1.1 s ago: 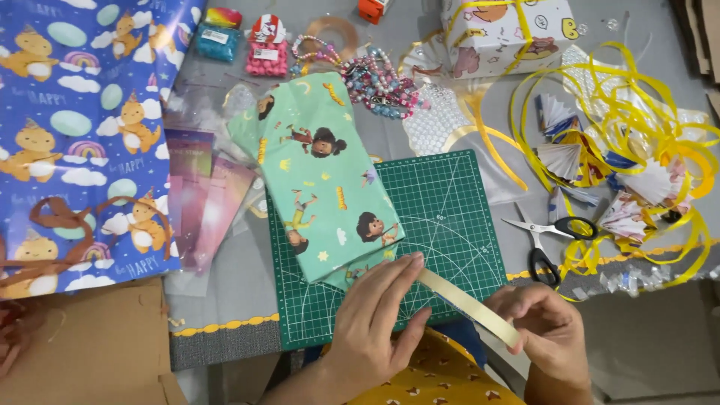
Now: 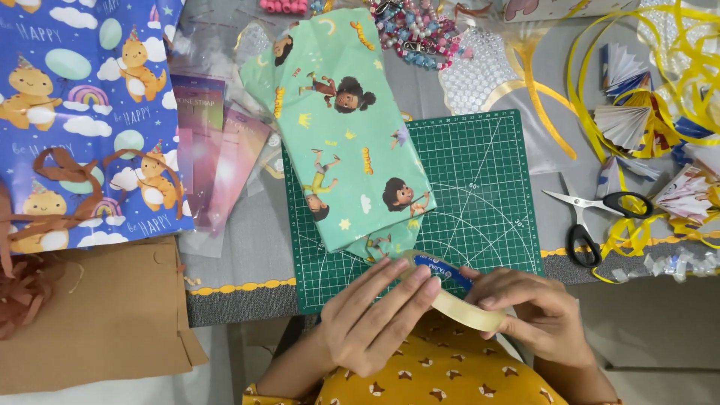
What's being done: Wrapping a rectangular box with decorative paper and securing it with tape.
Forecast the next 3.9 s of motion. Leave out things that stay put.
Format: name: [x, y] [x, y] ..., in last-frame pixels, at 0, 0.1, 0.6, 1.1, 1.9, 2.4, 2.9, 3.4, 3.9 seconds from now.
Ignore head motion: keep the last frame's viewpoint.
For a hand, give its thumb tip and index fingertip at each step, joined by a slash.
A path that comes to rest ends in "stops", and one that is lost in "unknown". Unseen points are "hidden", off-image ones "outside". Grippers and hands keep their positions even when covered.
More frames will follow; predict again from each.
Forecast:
roll of clear tape with blue core: [452, 296] [453, 297] [456, 309] [447, 301] [431, 288] [436, 291] [442, 299] [430, 298] [432, 305]
left hand: [437, 291]/[434, 283] [434, 290]/[432, 281] [450, 341]/[449, 322] [450, 330]/[442, 335] [437, 313]/[447, 322] [426, 320]/[446, 330] [422, 322]/[455, 337] [428, 324]/[456, 330] [425, 329]/[462, 328]
right hand: [494, 322]/[484, 303] [495, 322]/[488, 308] [494, 306]/[500, 297] [477, 295]/[478, 282] [471, 289]/[469, 279] [487, 280]/[476, 265] [489, 285]/[486, 272] [481, 295]/[473, 280] [476, 289]/[467, 277]

